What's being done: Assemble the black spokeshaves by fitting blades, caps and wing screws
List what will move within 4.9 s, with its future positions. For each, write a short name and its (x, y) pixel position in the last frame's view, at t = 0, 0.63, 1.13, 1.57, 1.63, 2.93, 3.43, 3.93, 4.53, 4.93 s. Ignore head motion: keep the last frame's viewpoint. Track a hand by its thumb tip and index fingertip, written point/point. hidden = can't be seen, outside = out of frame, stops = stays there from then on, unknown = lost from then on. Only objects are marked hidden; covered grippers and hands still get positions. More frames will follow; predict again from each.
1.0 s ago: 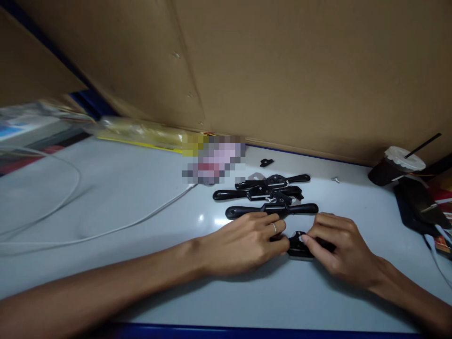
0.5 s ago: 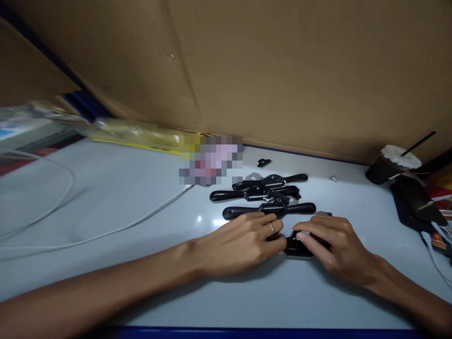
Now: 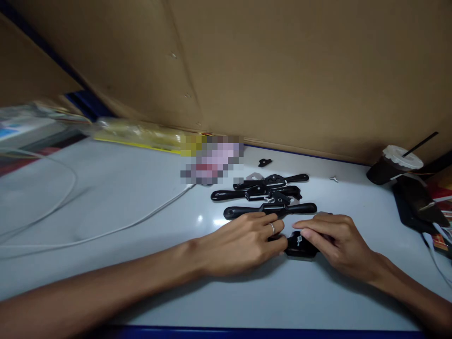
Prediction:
left hand: (280, 242)/(271, 250) (272, 214)/(265, 205) (234, 154)/(229, 146) unknown
right hand: (303, 229)/(303, 244) (323, 216)/(339, 235) (323, 214)/(334, 232) (320, 216)/(330, 233) (320, 215)/(331, 232) (306, 248)/(306, 255) (310, 237)/(315, 249) (305, 260)/(312, 252) stops

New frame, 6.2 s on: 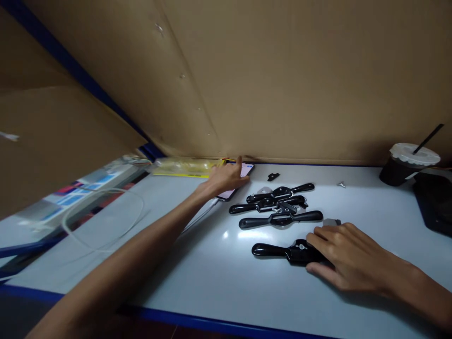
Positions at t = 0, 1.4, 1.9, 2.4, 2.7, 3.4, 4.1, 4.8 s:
black spokeshave with fitted cap: (299, 253) (292, 262) (300, 258) (298, 259) (298, 260) (297, 263) stops
silver wing screw: (301, 247) (301, 247) (301, 247) (301, 247) (301, 247) (301, 247) (293, 254) (292, 254)
left hand: (248, 178)/(242, 169) (292, 268)/(285, 265) (291, 272)/(281, 264) (291, 272)/(277, 265) (291, 272)/(278, 265) (281, 273)/(276, 265) (287, 275)/(276, 262) (286, 277)/(278, 259)
right hand: (313, 261)/(314, 253) (296, 249)/(303, 259) (318, 219)/(333, 239) (311, 236)/(326, 252) (307, 243)/(322, 258) (307, 244)/(319, 258) (317, 271)/(310, 263) (330, 261)/(312, 266)

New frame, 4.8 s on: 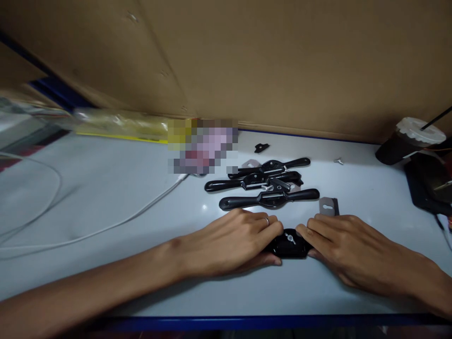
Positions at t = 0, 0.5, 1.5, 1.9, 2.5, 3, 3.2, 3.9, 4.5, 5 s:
left hand: (279, 259)/(270, 241) (284, 254)/(273, 241) (281, 256)/(274, 237) (283, 252)/(269, 245) (282, 254)/(267, 245) (282, 253)/(267, 247) (277, 254)/(267, 245) (285, 256)/(271, 244) (279, 250)/(269, 244) (280, 248)/(271, 239)
right hand: (328, 242)/(308, 247) (314, 246)/(305, 244) (313, 250)/(313, 246) (311, 252)/(308, 244) (311, 246)/(306, 248) (306, 248)/(307, 248) (312, 247)/(309, 243) (324, 241)/(304, 244) (335, 241)/(314, 251) (319, 240)/(317, 248)

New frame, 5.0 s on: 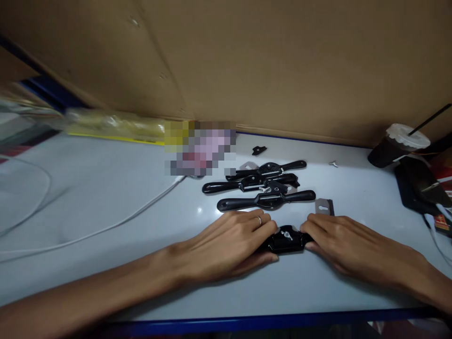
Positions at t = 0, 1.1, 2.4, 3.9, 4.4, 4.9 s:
black spokeshave with fitted cap: (287, 239) (349, 166) stops
black spokeshave body: (269, 201) (271, 199) (286, 237) (285, 243) (286, 223) (294, 236)
gray slotted blade: (324, 207) (324, 207) (332, 203) (333, 199) (335, 199) (295, 223)
left hand: (277, 249)/(268, 240) (262, 205)/(268, 194) (277, 258)/(291, 232) (275, 276)/(304, 262) (268, 228)/(267, 226) (273, 237)/(281, 234)
right hand: (315, 240)/(313, 248) (359, 176)/(362, 181) (336, 210)/(336, 201) (335, 207)/(335, 197) (332, 203)/(332, 195) (296, 218)/(303, 226)

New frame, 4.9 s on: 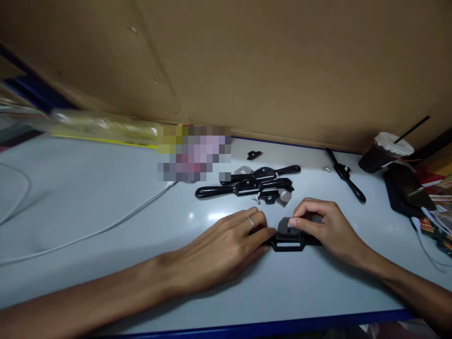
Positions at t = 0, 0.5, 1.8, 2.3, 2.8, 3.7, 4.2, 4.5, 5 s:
black spokeshave cap: (269, 197) (269, 197) (269, 197) (269, 197) (269, 197) (280, 201) (315, 205) (320, 209) (288, 230)
silver wing screw: (328, 169) (328, 169) (328, 169) (326, 168) (318, 189) stops
left hand: (267, 241)/(275, 238) (262, 238)/(269, 234) (265, 238)/(261, 243) (264, 239)/(260, 243) (264, 239)/(260, 243) (264, 237)/(262, 241) (264, 237)/(266, 237) (267, 238)/(267, 237) (265, 237)/(263, 241)
right hand: (290, 222)/(297, 230) (293, 217)/(296, 230) (306, 197)/(307, 210) (331, 177)/(322, 170) (319, 207)/(286, 199) (317, 208)/(284, 199) (317, 209)/(314, 202) (315, 215)/(320, 217) (296, 225)/(301, 233)

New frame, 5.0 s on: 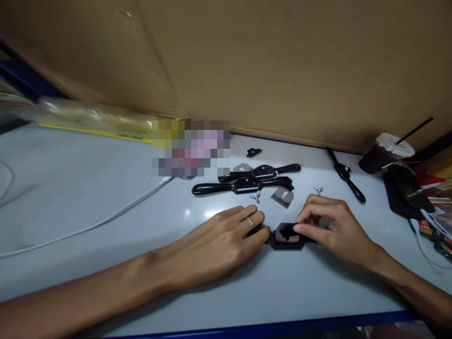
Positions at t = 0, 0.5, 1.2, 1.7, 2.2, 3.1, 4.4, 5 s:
silver wing screw: (319, 190) (319, 190) (319, 190) (320, 196) (307, 206) (305, 201) (325, 200) (326, 204)
right hand: (295, 225)/(300, 233) (293, 231)/(297, 237) (332, 183)/(329, 185) (317, 200)/(317, 203) (316, 206)/(312, 211) (310, 199)/(312, 206) (333, 183)/(332, 190) (332, 204)/(324, 206)

